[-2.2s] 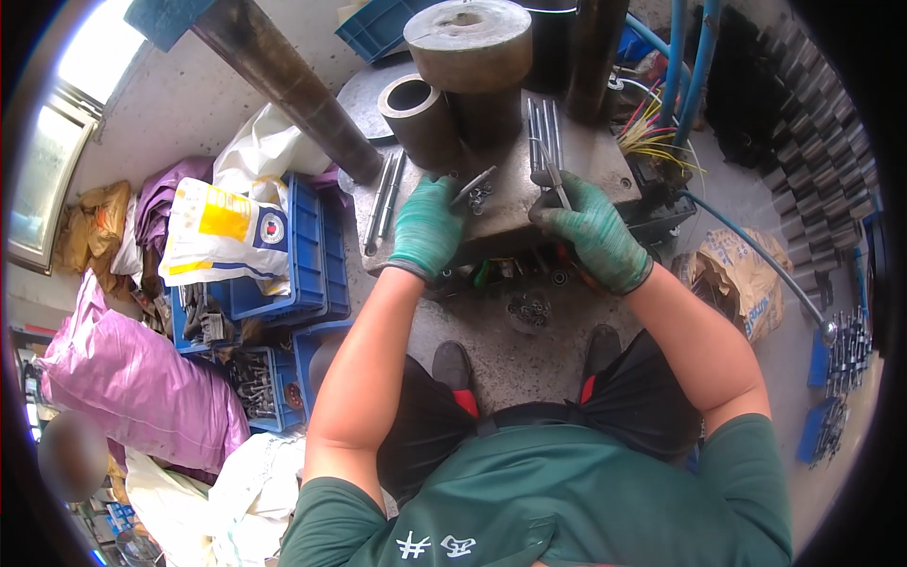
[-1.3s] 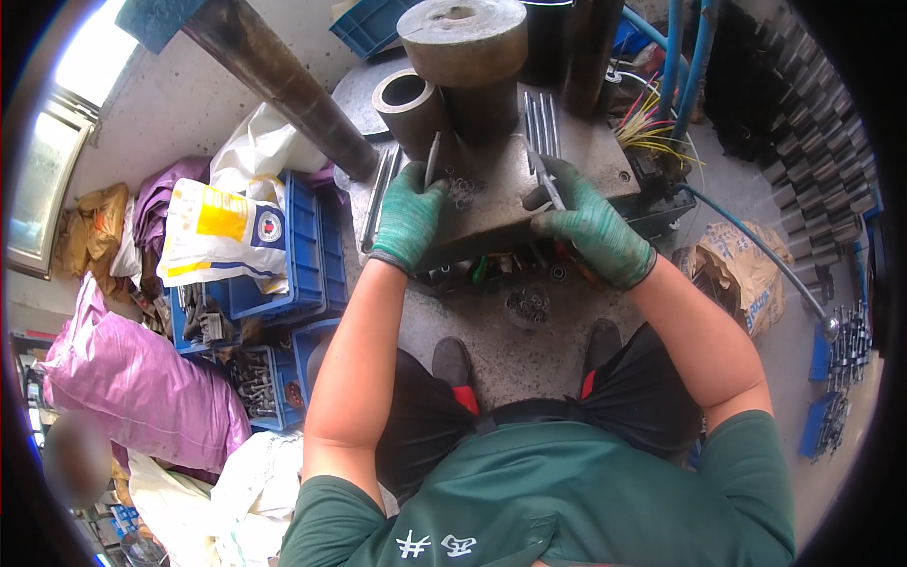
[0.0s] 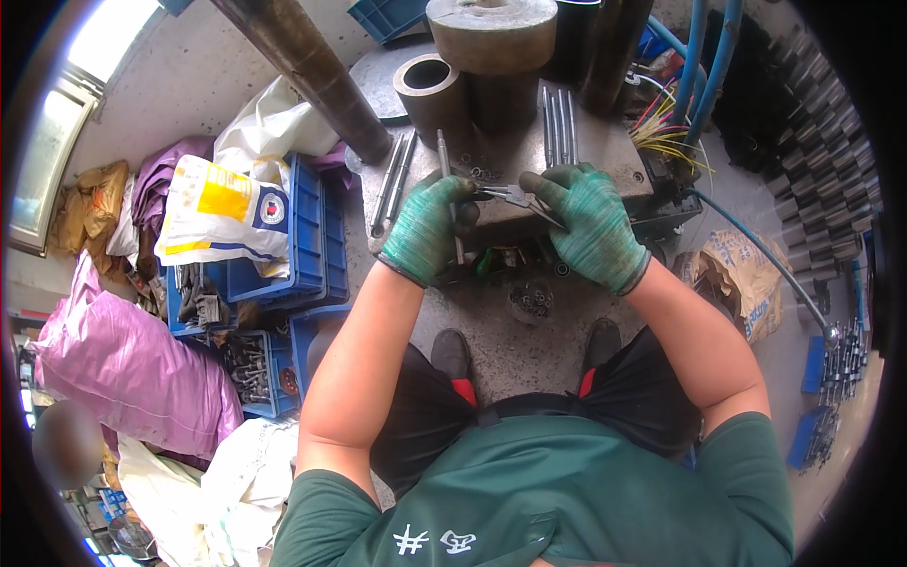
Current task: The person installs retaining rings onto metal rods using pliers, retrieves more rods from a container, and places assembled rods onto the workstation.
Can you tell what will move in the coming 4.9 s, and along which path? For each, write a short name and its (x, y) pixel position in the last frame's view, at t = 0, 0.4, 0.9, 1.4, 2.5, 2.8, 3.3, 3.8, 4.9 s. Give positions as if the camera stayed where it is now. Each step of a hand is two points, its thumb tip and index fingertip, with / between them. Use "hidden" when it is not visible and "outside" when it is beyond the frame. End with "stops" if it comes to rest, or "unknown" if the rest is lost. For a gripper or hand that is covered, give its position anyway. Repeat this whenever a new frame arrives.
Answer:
bent-nose snap ring pliers: (522, 200) (523, 201) (549, 185) (564, 195) (545, 219) (539, 221) (564, 161) (555, 179) (556, 178)
steel rod: (451, 196) (452, 195) (482, 182) (507, 184) (521, 180) (508, 176) (423, 145) (477, 174) (483, 163)
left hand: (467, 183)/(463, 181) (468, 185)/(471, 181) (474, 196)/(476, 173) (483, 227)/(502, 190) (482, 203)/(512, 175) (469, 185)/(507, 168) (430, 169)/(434, 140) (473, 195)/(466, 173) (471, 185)/(465, 170)
right hand: (559, 217)/(526, 180) (563, 214)/(531, 180) (570, 209)/(549, 171) (581, 225)/(553, 190) (568, 246)/(536, 211) (551, 258)/(524, 234) (566, 204)/(553, 172) (560, 220)/(547, 188) (559, 220)/(548, 181)

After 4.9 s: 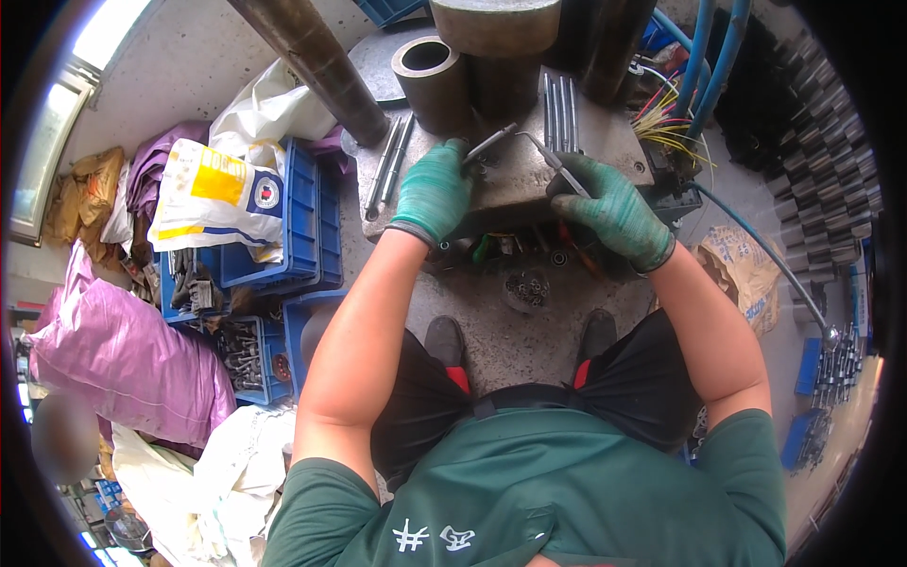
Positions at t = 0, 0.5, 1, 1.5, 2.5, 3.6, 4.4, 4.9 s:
bent-nose snap ring pliers: (557, 164) (556, 163) (554, 167) (553, 168) (539, 172) (525, 174) (554, 160) (580, 161)
steel rod: (482, 147) (459, 134) (447, 125) (455, 125) (454, 136) (450, 146) (469, 133) (501, 162)
left hand: (469, 170)/(463, 155) (460, 157)/(451, 144) (461, 154)/(451, 141) (459, 151)/(453, 141) (470, 146)/(476, 150) (472, 155)/(476, 158) (472, 158)/(479, 144) (477, 178)/(486, 151)
right hand: (558, 207)/(548, 167) (559, 207)/(549, 167) (556, 208)/(545, 169) (555, 209)/(545, 170) (563, 198)/(550, 153) (564, 196)/(536, 154) (567, 184)/(554, 146) (596, 191)/(576, 153)

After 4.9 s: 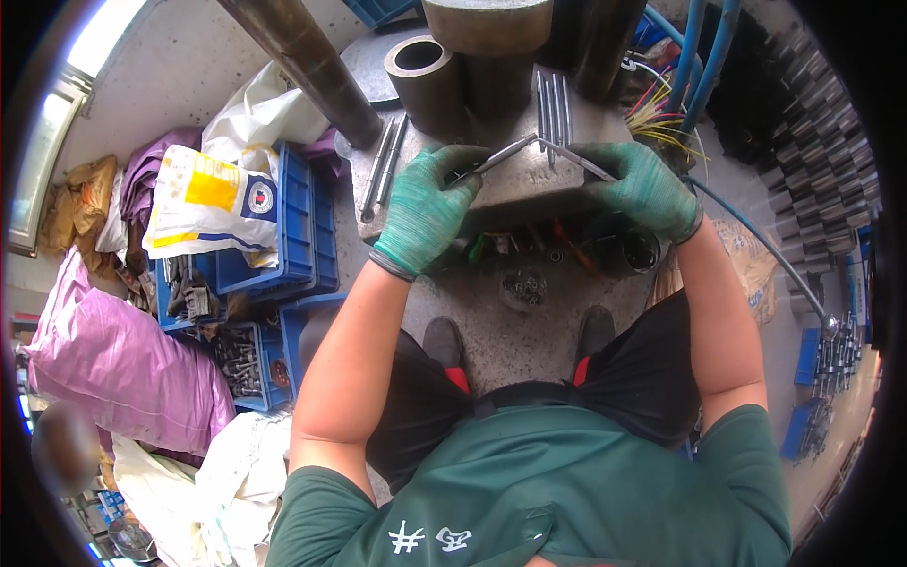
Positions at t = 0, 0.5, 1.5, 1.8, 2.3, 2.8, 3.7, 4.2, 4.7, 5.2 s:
bent-nose snap ring pliers: (574, 157) (554, 202) (581, 144) (601, 114) (577, 112) (614, 93) (571, 149) (603, 122) (537, 169) (523, 182)
steel rod: (495, 160) (516, 183) (443, 139) (367, 145) (376, 143) (380, 138) (364, 164) stops
steel rod: (567, 111) (567, 111) (567, 111) (567, 111) (574, 110) (589, 107) (469, 148) (498, 224) (448, 187) (444, 188)
left hand: (471, 178)/(479, 150) (494, 192)/(510, 173) (445, 163)/(455, 159) (382, 158)/(359, 142) (378, 160)/(366, 138) (395, 141)/(381, 120) (463, 178)/(464, 162) (485, 217)/(489, 200) (462, 171)/(480, 180) (466, 172)/(467, 177)
right hand: (591, 187)/(569, 150) (581, 225)/(553, 186) (590, 194)/(565, 163) (596, 144)/(599, 117) (580, 135)/(589, 113) (600, 121)/(600, 107) (550, 172)/(550, 149) (595, 146)/(584, 130) (580, 195)/(547, 146) (565, 200)/(534, 164)

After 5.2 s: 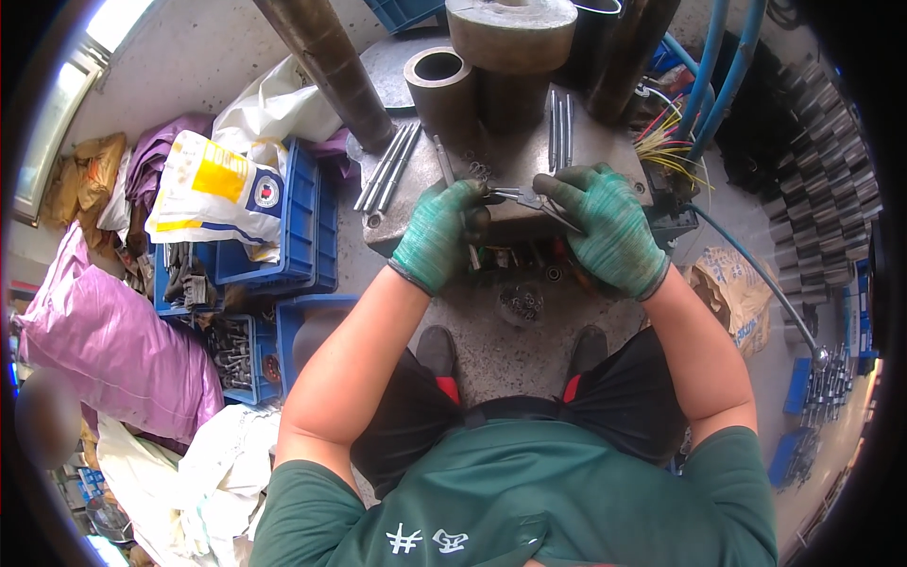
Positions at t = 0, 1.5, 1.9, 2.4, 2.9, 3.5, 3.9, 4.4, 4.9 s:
bent-nose snap ring pliers: (531, 200) (571, 202) (554, 220) (548, 224) (542, 214) (520, 210) (507, 199) (553, 202) (567, 169)
steel rod: (455, 200) (519, 192) (524, 193) (518, 194) (505, 176) (442, 152) (453, 156) (471, 150) (507, 180)
left hand: (476, 185)/(477, 191) (488, 209)/(509, 182) (494, 203)/(513, 190) (481, 209)/(512, 185) (469, 190)/(507, 169) (441, 183)/(449, 163) (453, 174)/(443, 163) (478, 174)/(478, 163) (525, 203)/(519, 190)
right hand: (571, 221)/(544, 183) (594, 233)/(566, 193) (581, 251)/(551, 211) (573, 252)/(543, 213) (565, 250)/(536, 219) (542, 218)/(531, 194) (538, 208)/(529, 193) (546, 209)/(550, 202) (537, 203)/(537, 191)

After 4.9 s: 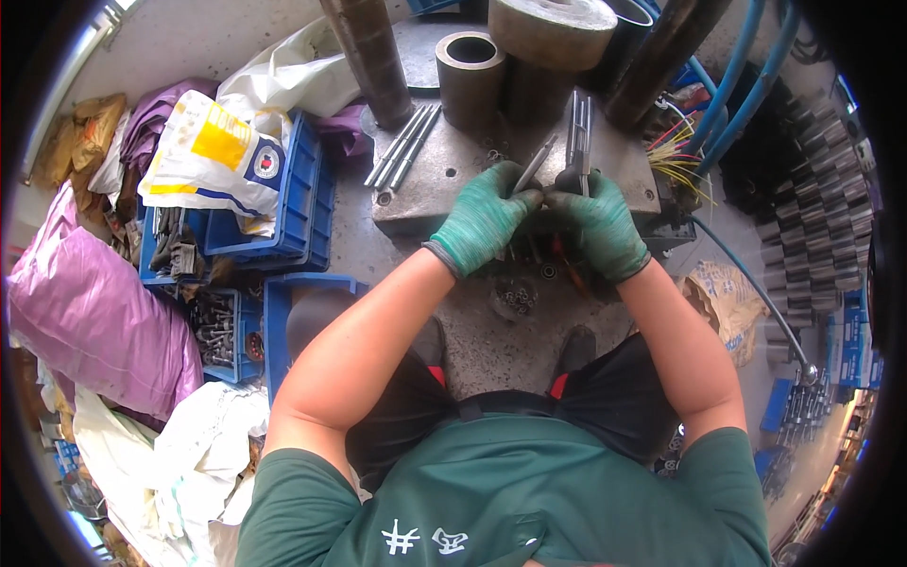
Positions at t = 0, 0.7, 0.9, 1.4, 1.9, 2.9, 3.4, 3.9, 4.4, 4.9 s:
bent-nose snap ring pliers: (584, 167) (551, 178) (546, 188) (543, 189) (567, 171) (568, 217) (573, 213) (594, 179) (618, 138) (636, 133)
steel rod: (530, 170) (469, 158) (461, 153) (463, 151) (494, 140) (532, 192) (532, 190) (518, 179) (396, 127) hidden
bunch of steel rods: (405, 147) (405, 147) (405, 147) (405, 147) (405, 147) (405, 147) (405, 147) (405, 147) (416, 128) (396, 143)
left hand: (540, 196)/(533, 183) (491, 161)/(497, 158) (488, 160)/(491, 152) (490, 163)/(491, 159) (495, 163)/(500, 151) (506, 198)/(521, 191) (515, 191)/(526, 190) (514, 182)/(522, 185) (414, 147)/(388, 120) (397, 166)/(372, 148)
right hand: (552, 198)/(551, 186) (568, 226)/(562, 159) (574, 221)/(552, 167) (574, 219)/(548, 167) (584, 203)/(569, 162) (590, 245)/(562, 204) (591, 241)/(566, 199) (604, 230)/(572, 215) (611, 174)/(605, 150) (629, 169)/(618, 145)

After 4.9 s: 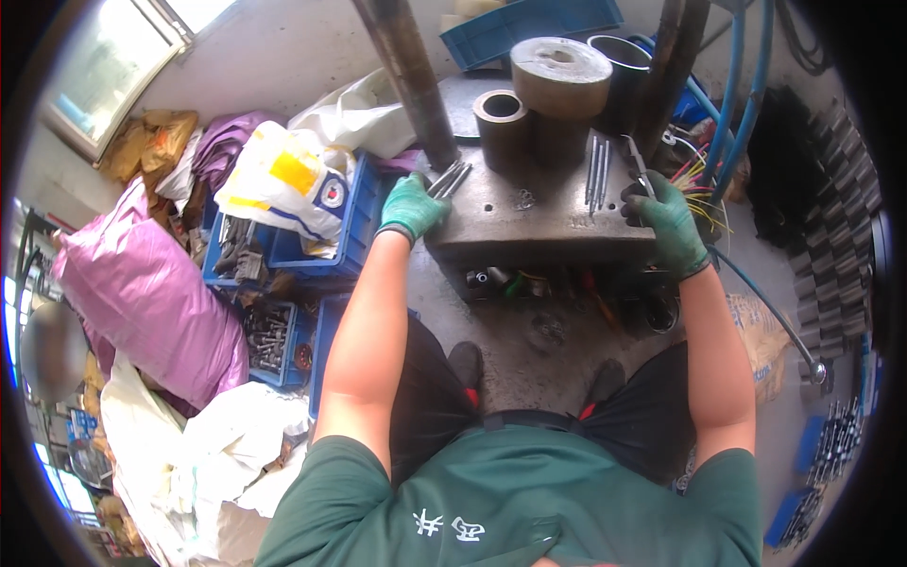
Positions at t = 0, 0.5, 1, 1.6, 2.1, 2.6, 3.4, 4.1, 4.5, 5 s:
bent-nose snap ring pliers: (641, 167) (647, 144) (624, 153) (599, 160) (620, 165) (586, 183) (622, 189) (588, 195) (554, 220) (562, 217)
steel rod: (605, 174) (605, 174) (605, 174) (599, 175) (622, 165) (577, 211) (528, 215) (497, 193) (496, 191) (507, 183)
bunch of steel rods: (446, 183) (382, 237) (302, 402) hidden hidden hidden hidden hidden hidden hidden
left hand: (447, 203)/(426, 187) (384, 253)/(387, 250) (347, 394)/(344, 392) (345, 258)/(337, 249) (496, 178)/(491, 157) (537, 213)/(560, 183) (508, 232)/(507, 210) (509, 212)/(513, 216) (507, 207)/(506, 211) (512, 207)/(518, 206)
right hand: (635, 199)/(628, 180) (636, 170)/(629, 153) (640, 177)/(627, 168) (606, 184)/(612, 164) (620, 186)/(630, 175) (575, 214)/(565, 196) (603, 186)/(604, 184) (595, 231)/(587, 191) (586, 245)/(563, 204) (590, 235)/(572, 203)

